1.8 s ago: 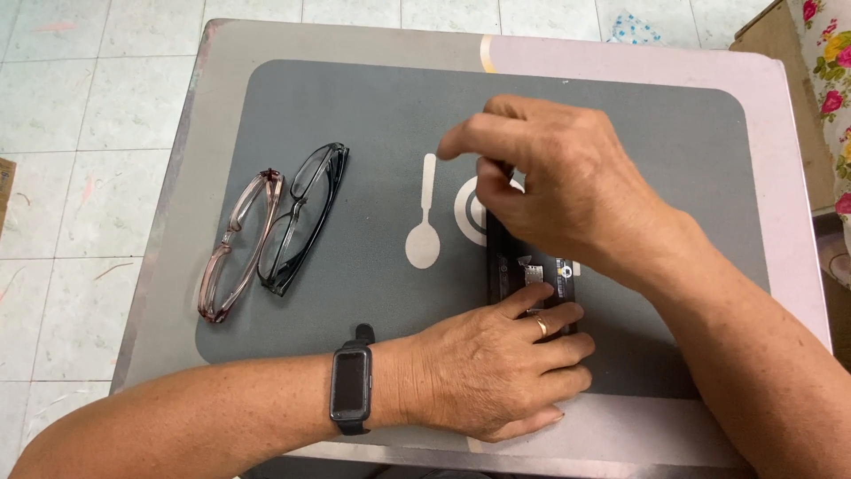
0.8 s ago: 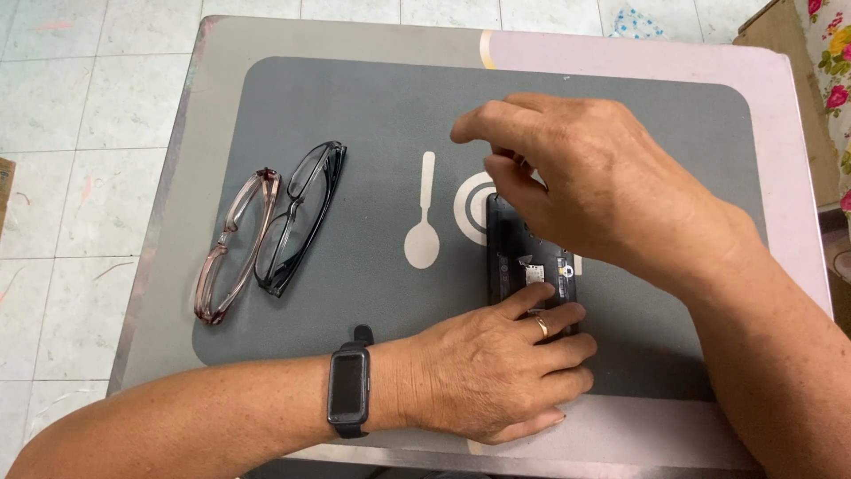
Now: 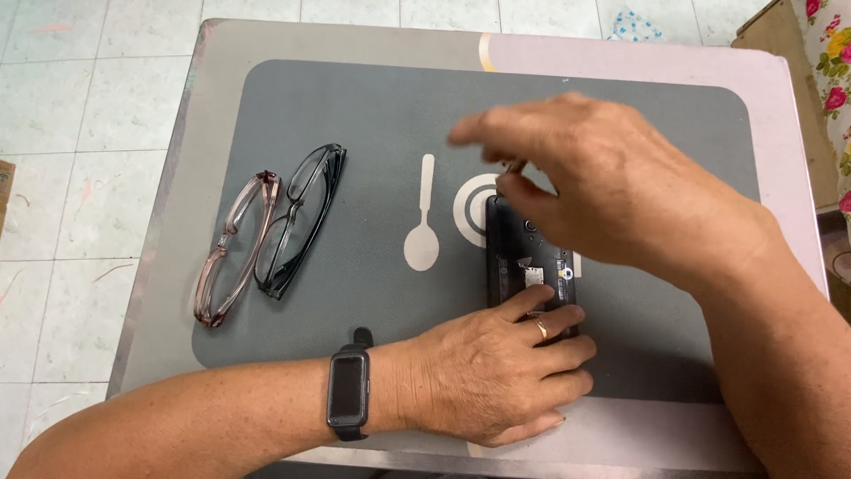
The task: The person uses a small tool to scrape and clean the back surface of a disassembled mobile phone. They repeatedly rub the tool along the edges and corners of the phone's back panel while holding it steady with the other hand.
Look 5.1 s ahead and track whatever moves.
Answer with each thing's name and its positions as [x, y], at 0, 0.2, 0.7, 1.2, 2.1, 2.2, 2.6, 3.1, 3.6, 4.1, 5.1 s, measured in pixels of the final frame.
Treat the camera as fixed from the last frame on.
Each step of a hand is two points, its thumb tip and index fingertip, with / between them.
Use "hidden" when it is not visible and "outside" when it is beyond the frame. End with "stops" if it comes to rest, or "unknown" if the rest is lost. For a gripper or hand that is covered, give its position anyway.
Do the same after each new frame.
right hand: [516, 172]/[455, 139] [497, 174]/[466, 128] [506, 160]/[473, 123] [518, 166]/[469, 122] [498, 162]/[465, 128] [499, 162]/[472, 123] [503, 165]/[461, 120] [518, 161]/[463, 142] [518, 182]/[443, 162] [492, 171]/[485, 127] [486, 167]/[484, 142]

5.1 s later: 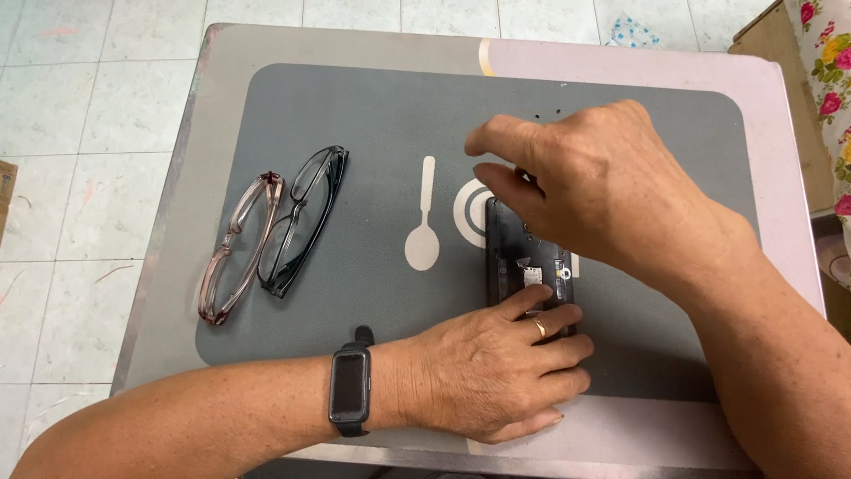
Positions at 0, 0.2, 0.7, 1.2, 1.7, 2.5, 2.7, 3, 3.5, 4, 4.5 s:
right hand: [487, 168]/[485, 143] [527, 171]/[461, 131] [509, 170]/[452, 141] [489, 159]/[478, 126] [498, 155]/[483, 119] [505, 170]/[467, 129] [513, 166]/[462, 138] [520, 174]/[451, 142] [524, 177]/[453, 136] [517, 167]/[459, 129] [495, 164]/[473, 124]

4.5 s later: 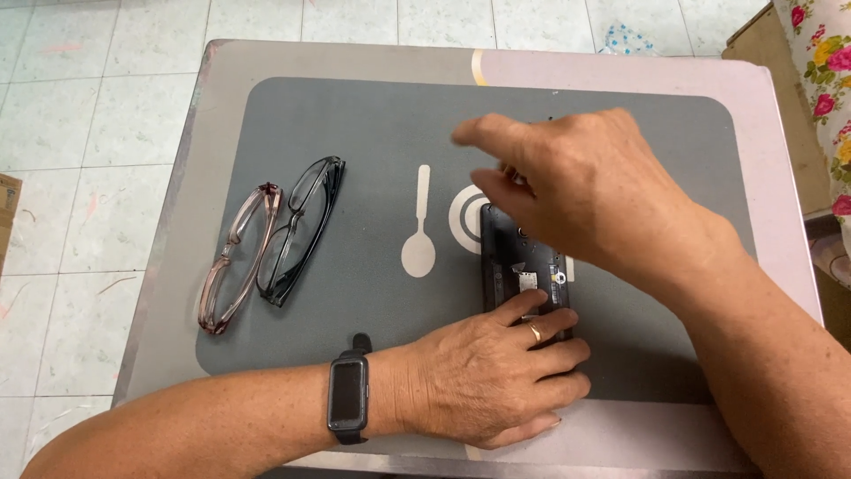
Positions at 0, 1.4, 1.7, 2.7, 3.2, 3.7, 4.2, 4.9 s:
right hand: [488, 172]/[465, 134] [509, 165]/[461, 123] [488, 217]/[472, 83] [508, 172]/[464, 125] [517, 184]/[450, 140] [508, 175]/[439, 129] [506, 177]/[455, 143] [505, 182]/[444, 157]

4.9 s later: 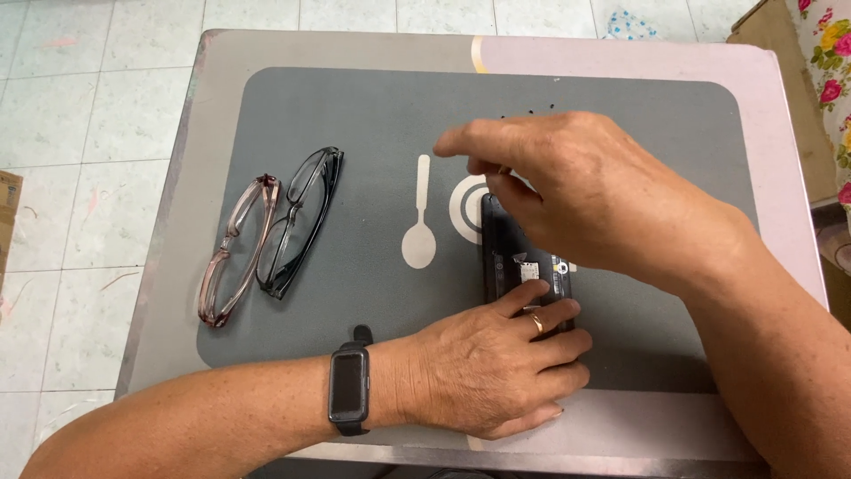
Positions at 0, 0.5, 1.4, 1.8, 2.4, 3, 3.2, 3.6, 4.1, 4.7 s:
right hand: [505, 171]/[443, 146] [509, 164]/[464, 124] [503, 158]/[455, 127] [503, 161]/[463, 121] [485, 177]/[448, 125] [509, 157]/[464, 121] [503, 162]/[451, 132] [515, 163]/[462, 112] [524, 176]/[443, 126] [497, 159]/[465, 117]

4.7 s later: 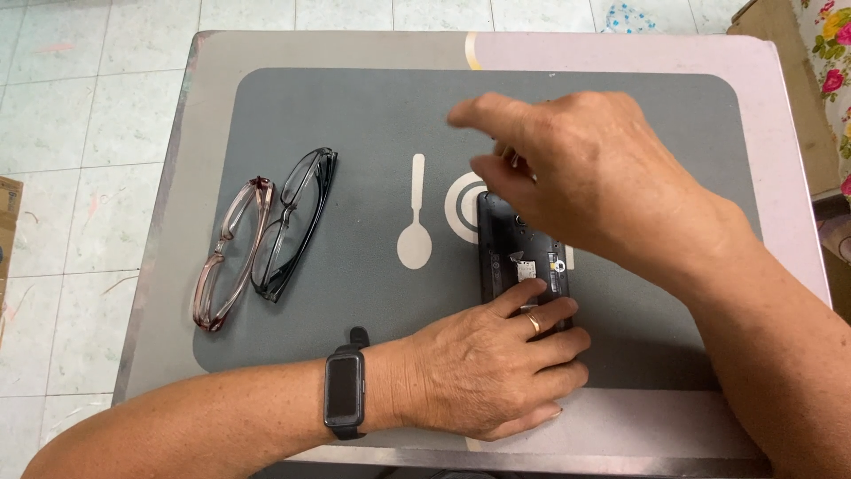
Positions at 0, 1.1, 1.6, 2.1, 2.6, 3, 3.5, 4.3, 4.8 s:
right hand: [491, 156]/[458, 114] [502, 166]/[439, 122] [514, 162]/[453, 115] [506, 160]/[451, 115] [491, 157]/[460, 108] [466, 167]/[473, 105] [492, 148]/[471, 132] [509, 165]/[452, 119] [507, 157]/[452, 124]

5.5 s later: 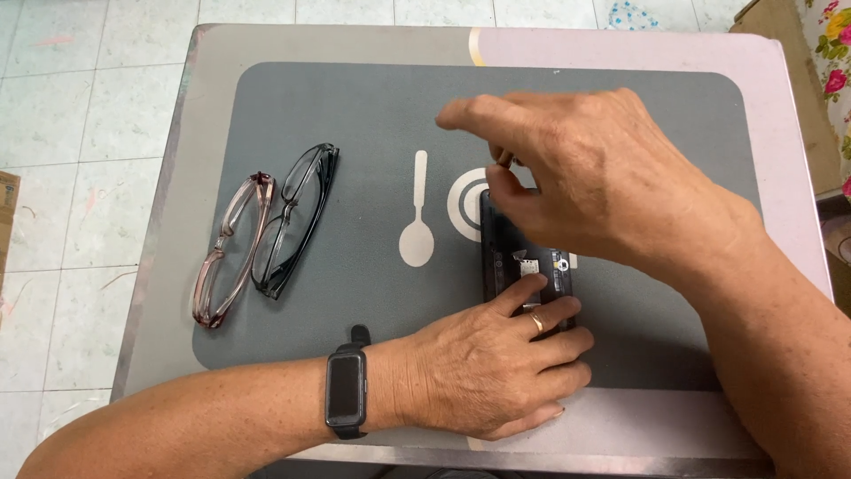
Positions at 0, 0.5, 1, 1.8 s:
small brass screwdriver: [505, 158] [508, 154] [510, 152] [553, 120]
right hand: [518, 163]/[451, 120] [491, 160]/[462, 110] [501, 152]/[466, 113] [555, 104]/[540, 22]

